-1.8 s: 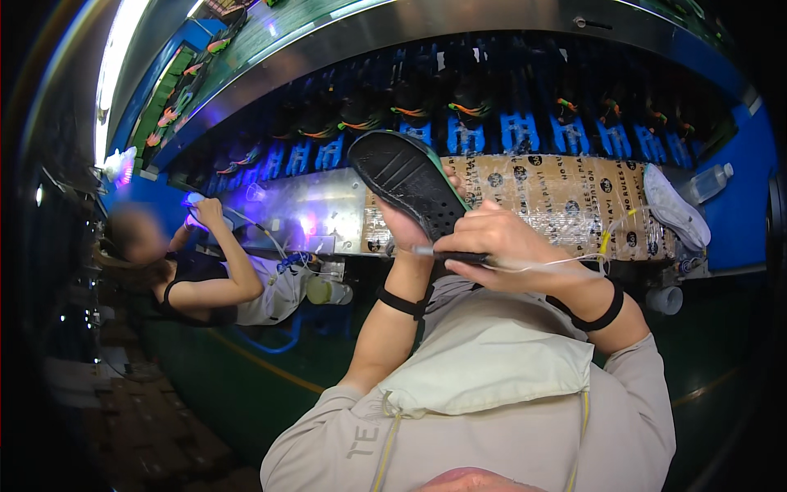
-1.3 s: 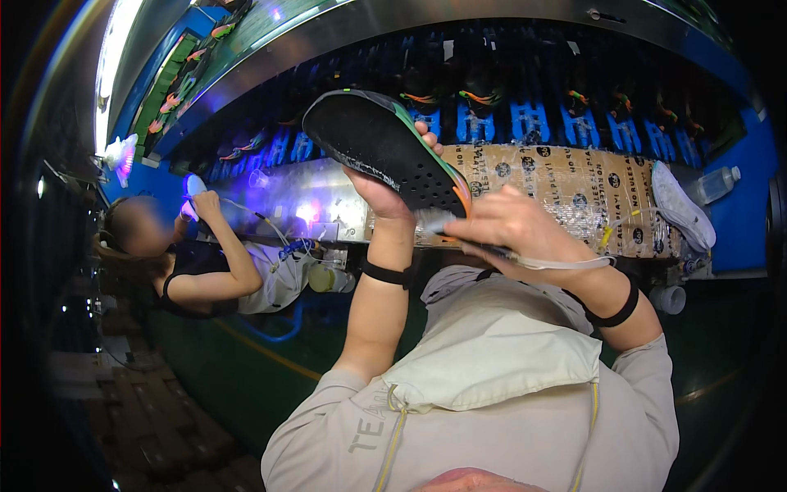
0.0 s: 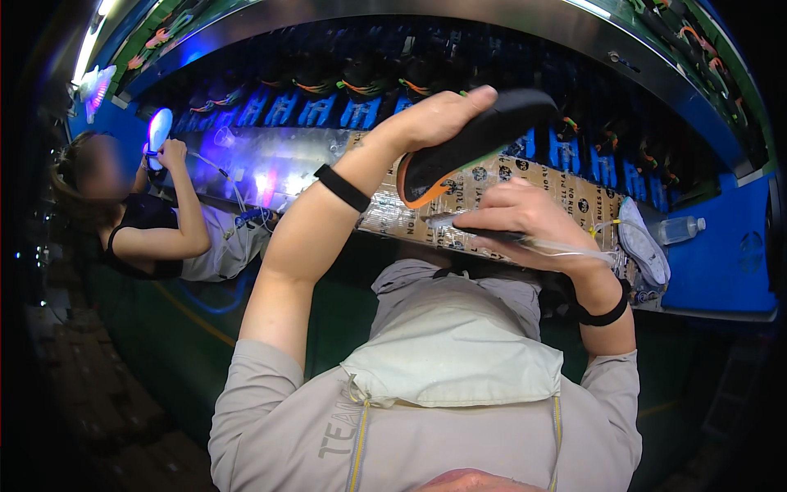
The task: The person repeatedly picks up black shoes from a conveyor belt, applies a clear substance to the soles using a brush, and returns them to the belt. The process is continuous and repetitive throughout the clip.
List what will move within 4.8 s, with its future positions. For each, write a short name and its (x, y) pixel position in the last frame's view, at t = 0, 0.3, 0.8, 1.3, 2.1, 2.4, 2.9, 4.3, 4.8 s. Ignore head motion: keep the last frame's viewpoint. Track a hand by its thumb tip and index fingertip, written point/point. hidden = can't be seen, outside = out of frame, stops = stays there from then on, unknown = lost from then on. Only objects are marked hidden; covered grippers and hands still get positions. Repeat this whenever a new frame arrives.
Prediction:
glue brush with black handle and feed tube: (480, 230) (523, 191) (484, 183) (464, 242) (450, 193) (448, 211) (446, 241) (489, 253) (479, 242)
black shoe sole with orange and green trim: (477, 143) (387, 156) (426, 209) (437, 185) (433, 180) (425, 168) (410, 146) (483, 152) (487, 142)
left hand: (492, 91)/(488, 132) (329, 132)/(385, 123) (399, 211)/(440, 208) (410, 194)/(453, 191) (400, 188)/(444, 174) (387, 184)/(435, 168) (371, 166)/(434, 152) (436, 122)/(473, 136) (429, 117)/(474, 130)
right hand: (481, 242)/(461, 222) (521, 198)/(516, 183) (473, 184)/(470, 176) (448, 247)/(447, 237) (452, 191)/(446, 172) (441, 210)/(437, 192) (442, 251)/(428, 231) (486, 261)/(465, 243) (471, 255)/(456, 232)

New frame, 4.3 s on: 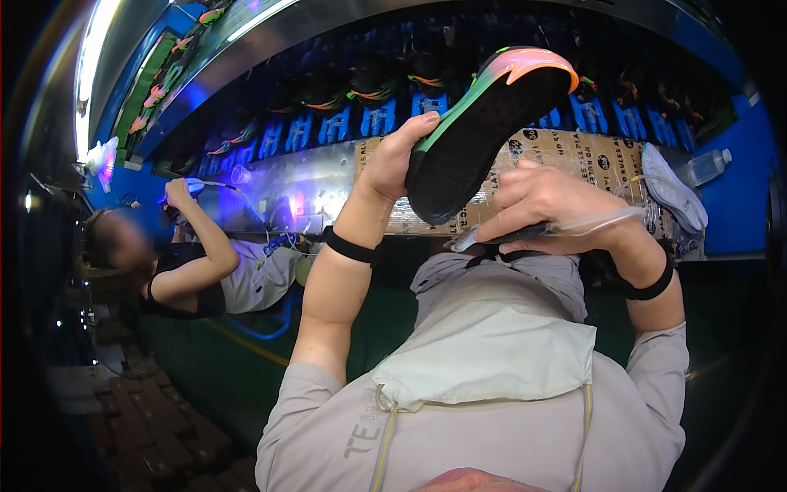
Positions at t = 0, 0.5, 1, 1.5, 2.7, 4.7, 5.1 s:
glue brush with black handle and feed tube: (504, 236) (492, 226) (482, 238) (527, 126) (523, 188) (542, 179) (556, 188)
black shoe sole with orange and green trim: (480, 133) (481, 121) (424, 118) (469, 190) (442, 166) outside outside
left hand: (424, 114)/(465, 118) (415, 111)/(467, 113) (367, 129)/(453, 117) (436, 180)/(486, 183) (417, 183)/(430, 155) (148, 68)/(145, 47) (203, 50)/(196, 33)
right hand: (504, 244)/(476, 230) (487, 242)/(466, 221) (475, 252)/(455, 228) (511, 143)/(510, 128) (515, 186)/(509, 178) (538, 182)/(536, 170) (551, 191)/(551, 178)

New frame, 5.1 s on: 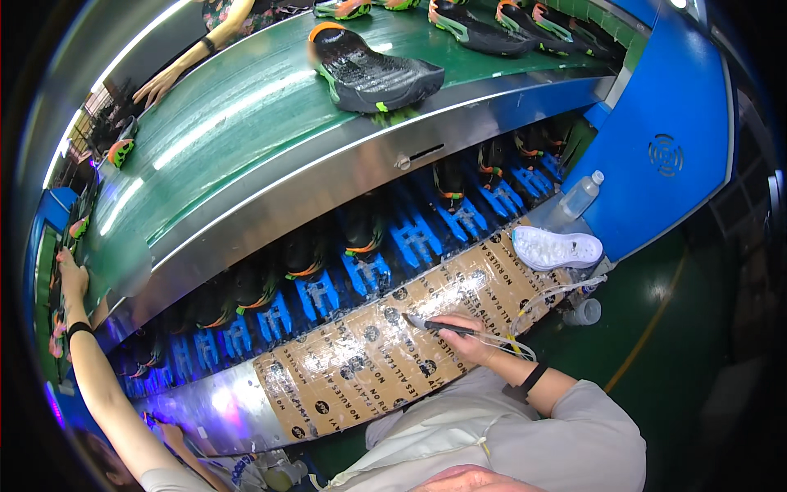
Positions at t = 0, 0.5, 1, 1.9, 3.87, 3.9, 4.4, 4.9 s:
glue brush with black handle and feed tube: (443, 327) (448, 322) (505, 83) (437, 338) (373, 424) (375, 426) (378, 448) (378, 439)
black shoe sole with orange and green trim: hidden (71, 236) (93, 263) (363, 424) (355, 401) (354, 403) (290, 409) (250, 409)
left hand: (73, 269)/(61, 246) (77, 265)/(72, 267) (92, 313)/(99, 339) (302, 408)/(303, 382) (298, 406)/(330, 369) (296, 408)/(327, 372) (249, 423)/(290, 378) (203, 430)/(245, 370)
right hand: (439, 334)/(434, 321) (442, 327)/(435, 315) (539, 102)/(507, 65) (438, 342)/(427, 329) (373, 426)/(355, 419) (380, 433)/(360, 427) (380, 455)/(361, 453) (388, 453)/(360, 450)

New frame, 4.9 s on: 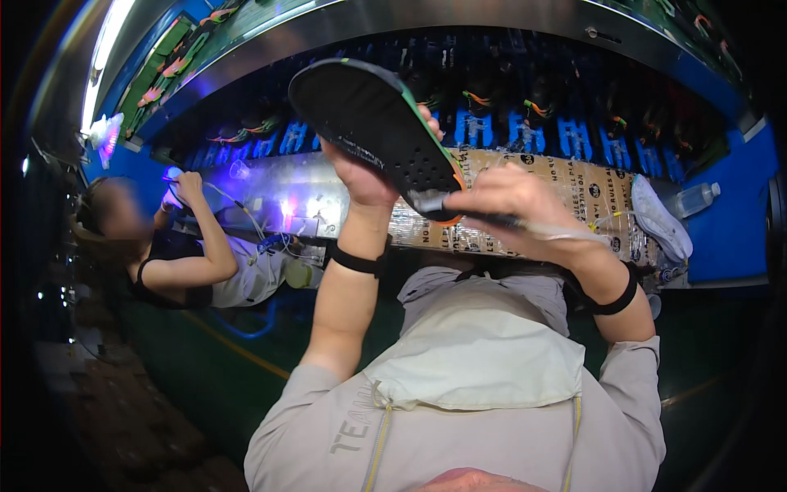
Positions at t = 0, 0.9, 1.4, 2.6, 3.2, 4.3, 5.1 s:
glue brush with black handle and feed tube: (473, 213) (487, 217) (528, 189) (479, 161) (449, 192) (461, 263) (457, 235)
black shoe sole with orange and green trim: (375, 133) (489, 138) (402, 190) (450, 196) (433, 187) (393, 153) (399, 137)
left hand: (309, 134)/(402, 95) (501, 80)/(502, 126) (344, 178)/(400, 173) (422, 201)/(468, 186) (402, 199)/(446, 178) (357, 170)/(418, 144) (359, 166)/(421, 131)
right hand: (468, 237)/(450, 213) (484, 225)/(460, 210) (526, 191)/(519, 182) (466, 164)/(464, 147) (443, 202)/(432, 184) (456, 273)/(438, 256) (451, 250)/(436, 226)

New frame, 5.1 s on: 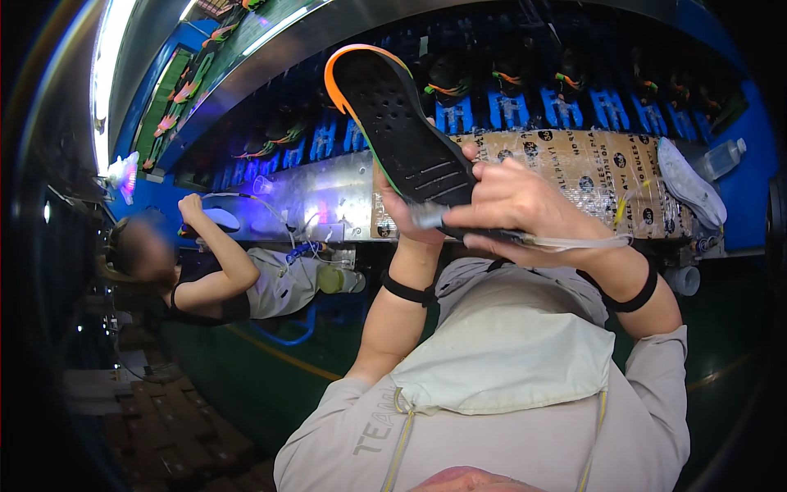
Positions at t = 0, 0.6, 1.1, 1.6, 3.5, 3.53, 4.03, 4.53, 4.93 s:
glue brush with black handle and feed tube: (473, 229) (510, 258) (522, 234) (529, 178) (567, 180) (567, 178) (564, 177) (569, 176) (578, 187)
black shoe sole with orange and green trim: (403, 133) (433, 121) (514, 132) (504, 153) (528, 61) (530, 20) outside stops
left hand: (367, 168)/(426, 123) (374, 143)/(467, 119) (457, 125)/(494, 124) (453, 148)/(494, 148) (461, 43)/(561, 62) (462, 1)/(566, 18) outside (291, 13)/(264, 13) (198, 86)/(188, 82)
right hand: (469, 246)/(450, 222) (515, 270)/(492, 254) (523, 248)/(499, 233) (528, 193)/(516, 176) (563, 180)/(563, 167) (564, 180)/(563, 168) (563, 180)/(562, 168) (568, 180)/(565, 168) (579, 193)/(577, 182)

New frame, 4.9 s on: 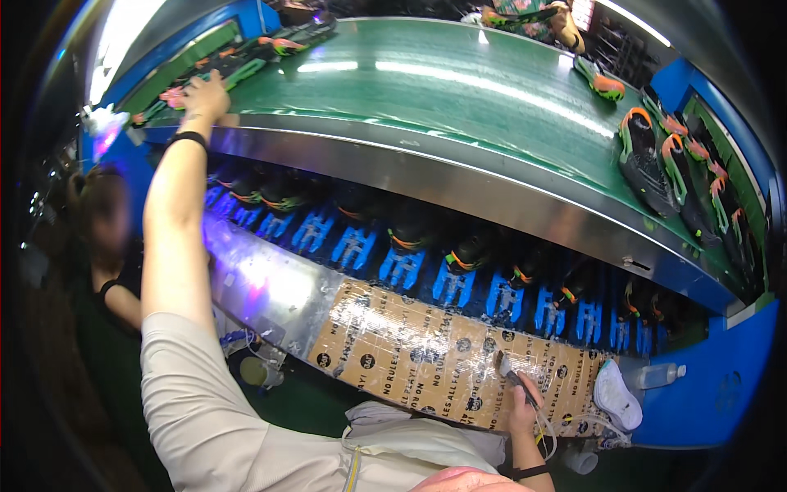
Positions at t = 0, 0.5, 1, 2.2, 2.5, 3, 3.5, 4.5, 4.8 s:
glue brush with black handle and feed tube: (516, 381) (512, 380) (513, 370) (469, 367) (464, 367) (458, 424) (452, 397) (441, 450) (452, 440)
black shoe sole with orange and green trim: (228, 76) (224, 75) (248, 90) (436, 387) (438, 384) (427, 371) (424, 391) (377, 360) (424, 356)
left hand: (217, 89)/(211, 75) (213, 90)/(212, 86) (233, 88)/(213, 92) (393, 350)/(450, 353) (399, 352)/(450, 350) (391, 339)/(443, 343) (383, 347)/(433, 349) (312, 311)/(411, 310) (353, 309)/(455, 296)
right hand: (516, 388)/(517, 375) (514, 387)/(515, 375) (511, 374)/(512, 364) (461, 368)/(459, 355) (453, 368)/(455, 353) (453, 429)/(450, 413) (439, 408)/(439, 393) (425, 458)/(418, 445) (437, 446)/(426, 432)

